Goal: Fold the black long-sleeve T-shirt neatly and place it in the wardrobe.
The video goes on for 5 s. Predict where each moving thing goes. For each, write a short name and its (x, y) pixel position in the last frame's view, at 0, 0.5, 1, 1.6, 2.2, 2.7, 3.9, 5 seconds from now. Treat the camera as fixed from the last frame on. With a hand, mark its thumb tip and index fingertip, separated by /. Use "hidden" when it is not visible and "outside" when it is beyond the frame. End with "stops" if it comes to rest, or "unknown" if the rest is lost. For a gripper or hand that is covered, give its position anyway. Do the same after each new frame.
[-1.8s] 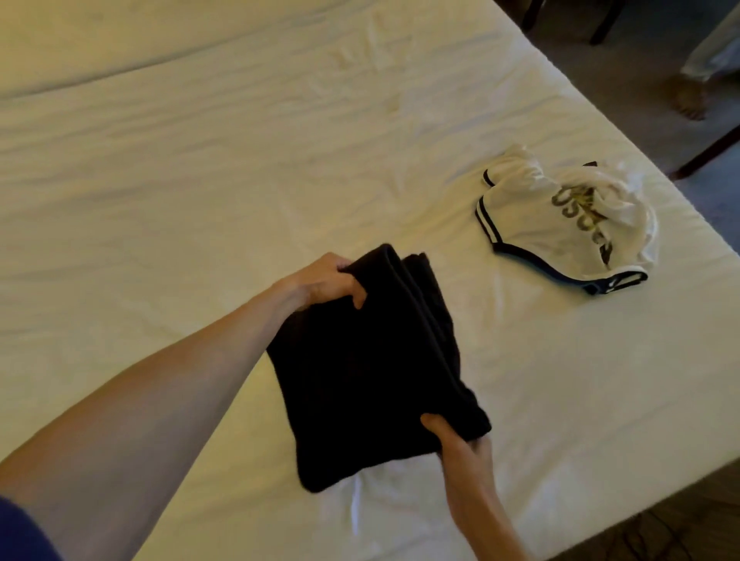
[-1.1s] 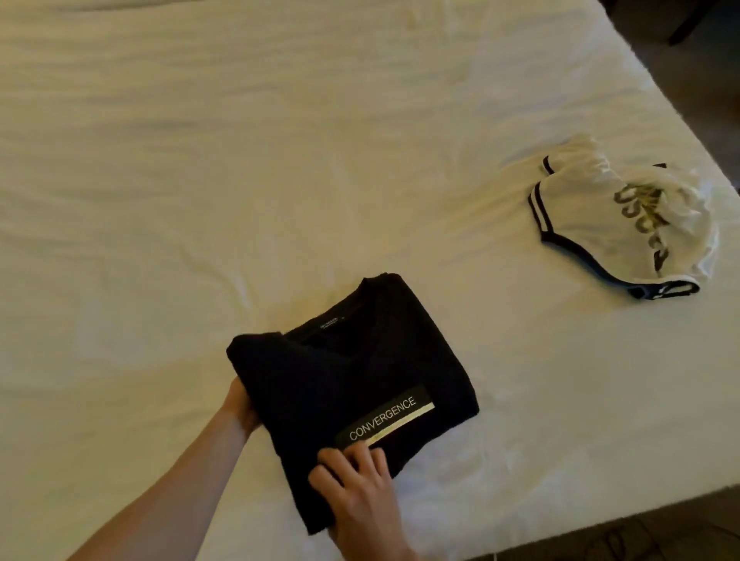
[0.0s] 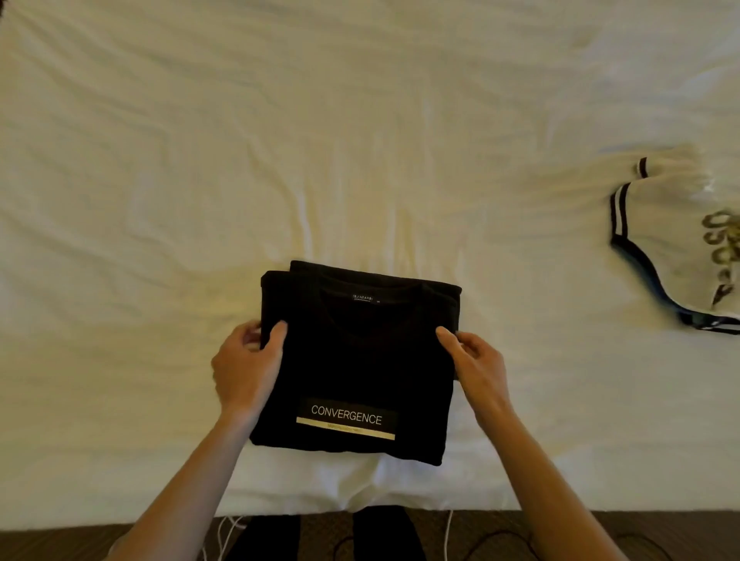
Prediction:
black long-sleeve T-shirt: (357, 365) (363, 351) (368, 351) (365, 361) (365, 361) (362, 356) (362, 360) hidden
left hand: (282, 322)/(275, 328) (278, 269)/(280, 311) (271, 350)/(279, 374) (266, 364)/(274, 391) (274, 370)/(275, 384) (312, 347)/(295, 312) (311, 321)/(308, 325) unknown
right hand: (438, 330)/(438, 343) (456, 299)/(441, 313) (457, 379)/(443, 381) (453, 394)/(442, 399) (456, 403)/(447, 409) (395, 364)/(419, 327) (430, 344)/(422, 358) unknown

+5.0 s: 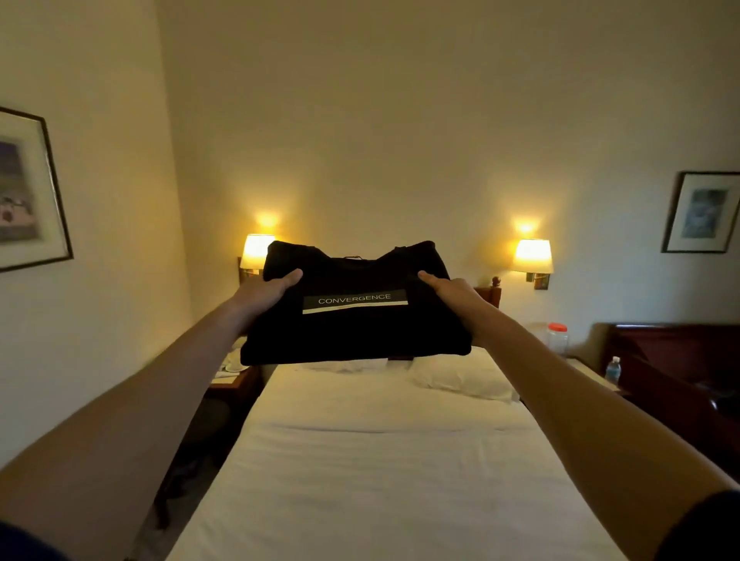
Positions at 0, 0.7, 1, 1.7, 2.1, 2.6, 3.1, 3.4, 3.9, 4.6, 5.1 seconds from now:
black long-sleeve T-shirt: (356, 298) outside outside hidden hidden hidden hidden hidden hidden hidden hidden
left hand: (303, 271)/(289, 289) outside outside unknown
right hand: (416, 274)/(424, 294) (97, 212)/(132, 240) outside unknown

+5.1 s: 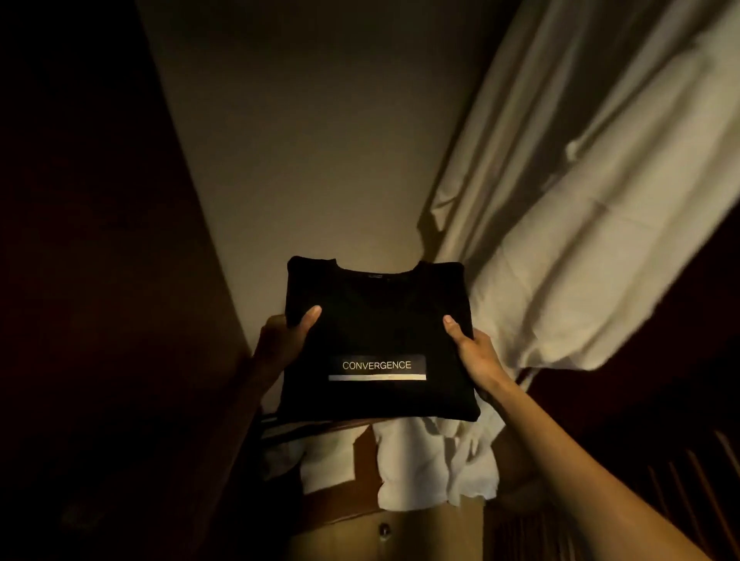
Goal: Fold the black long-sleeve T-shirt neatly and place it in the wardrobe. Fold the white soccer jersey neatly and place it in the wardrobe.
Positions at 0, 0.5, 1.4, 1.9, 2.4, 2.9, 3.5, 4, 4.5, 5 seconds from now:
black long-sleeve T-shirt: (377, 340) (329, 417) (302, 374) (299, 377) (299, 377) (299, 377) (299, 377) (299, 377) hidden hidden
left hand: (316, 303)/(311, 331) (287, 403)/(288, 414) (263, 391)/(257, 395) (299, 372)/(290, 359) (298, 378)/(290, 363) (294, 315)/(283, 320) (191, 287)/(177, 302) unknown
right hand: (446, 318)/(438, 327) (369, 392)/(364, 395) (340, 372)/(340, 375) (308, 379)/(312, 359) (312, 377)/(312, 361) (335, 314)/(333, 318) (217, 261)/(211, 273) unknown

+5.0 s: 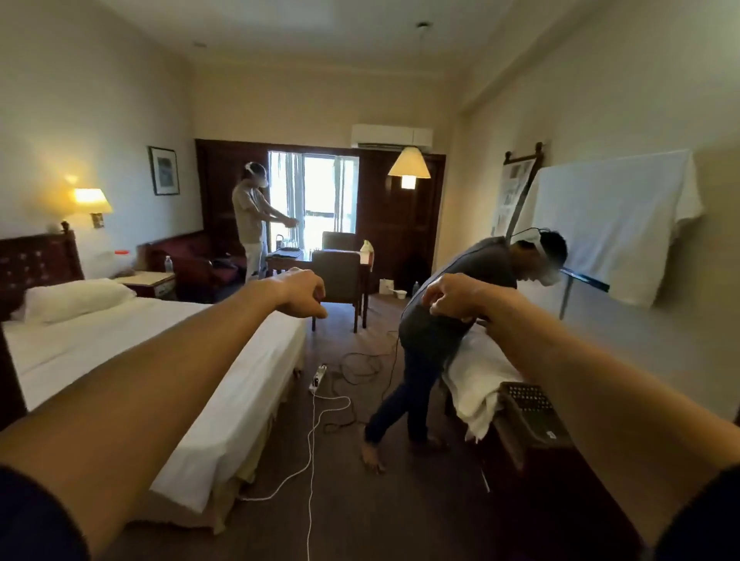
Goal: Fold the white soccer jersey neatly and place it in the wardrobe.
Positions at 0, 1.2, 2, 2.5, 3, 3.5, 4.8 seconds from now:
white soccer jersey: (243, 319) (243, 319) (243, 319) (243, 319) (243, 319) (244, 316) (186, 245)
left hand: (328, 313)/(323, 297) (299, 243)/(297, 243) (270, 247)/(269, 248) (250, 272)/(249, 274) (243, 315)/(244, 317) (238, 318)/(238, 321) (185, 199)/(177, 199)
right hand: (432, 311)/(419, 305) (333, 248)/(330, 247) (284, 248)/(282, 250) (266, 272)/(264, 275) (262, 311)/(260, 314) (258, 311)/(256, 314) (194, 192)/(197, 196)

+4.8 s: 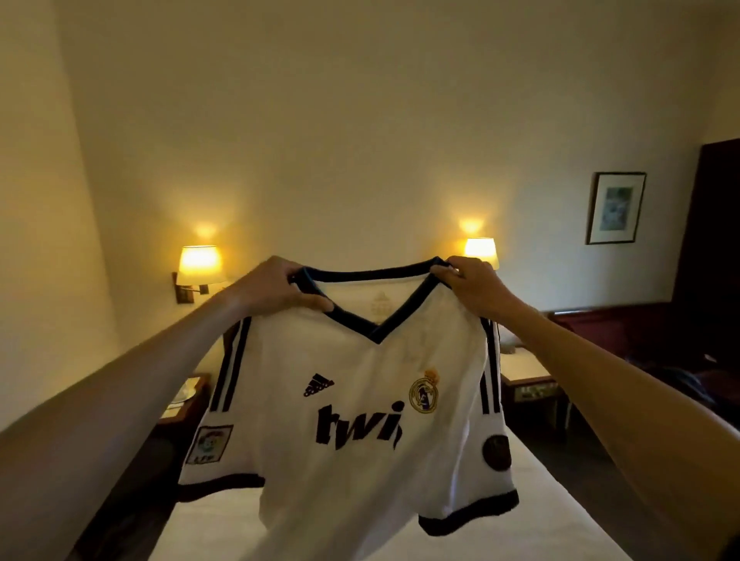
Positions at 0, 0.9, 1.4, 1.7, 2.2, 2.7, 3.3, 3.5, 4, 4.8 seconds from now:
white soccer jersey: (353, 434) (370, 403) (365, 397) (384, 400) (385, 397) (375, 432) (378, 458) (376, 466) (344, 478) (288, 546)
left hand: (333, 301)/(324, 294) (286, 225)/(288, 235) (302, 235)/(279, 239) (293, 231)/(293, 234) (296, 236)/(293, 253) (279, 258)/(272, 261) (264, 283)/(269, 297) (264, 291)/(265, 307) (259, 286)/(263, 287) (172, 434)/(180, 429)
right hand: (434, 266)/(440, 280) (443, 224)/(451, 241) (459, 236)/(469, 253) (469, 228)/(464, 253) (476, 222)/(468, 239) (467, 267)/(472, 277) (439, 289)/(448, 301) (453, 295)/(463, 307) (451, 303)/(456, 305) (356, 393)/(350, 399)

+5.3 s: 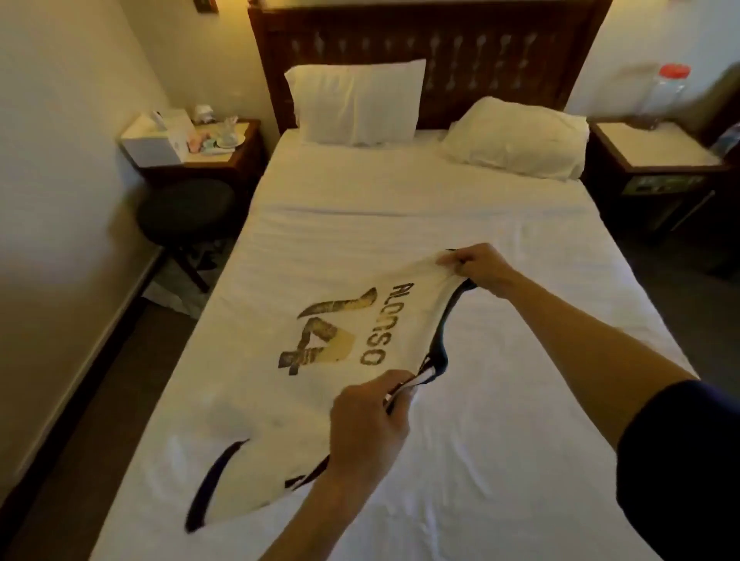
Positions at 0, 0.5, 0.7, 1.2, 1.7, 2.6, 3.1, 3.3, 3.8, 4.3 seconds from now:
white soccer jersey: (312, 353) (408, 399) (409, 405) (418, 417) (413, 423) (420, 425) (426, 424) (419, 423) (402, 426) (404, 420)
left hand: (417, 389)/(420, 384) (481, 493)/(489, 487) (444, 509)/(451, 495) (465, 513)/(458, 513) (469, 529)/(456, 515) (384, 521)/(396, 488) (310, 487)/(322, 459) (305, 479)/(310, 479) (311, 428)/(303, 421) (328, 348)/(315, 340)
right hand: (461, 273)/(442, 267) (507, 446)/(509, 424) (478, 545)/(474, 509) (510, 532)/(505, 537) (552, 475)/(550, 486) outside (413, 517)/(401, 495) (398, 506)/(387, 501) (368, 422)/(361, 420) (371, 352)/(372, 350)

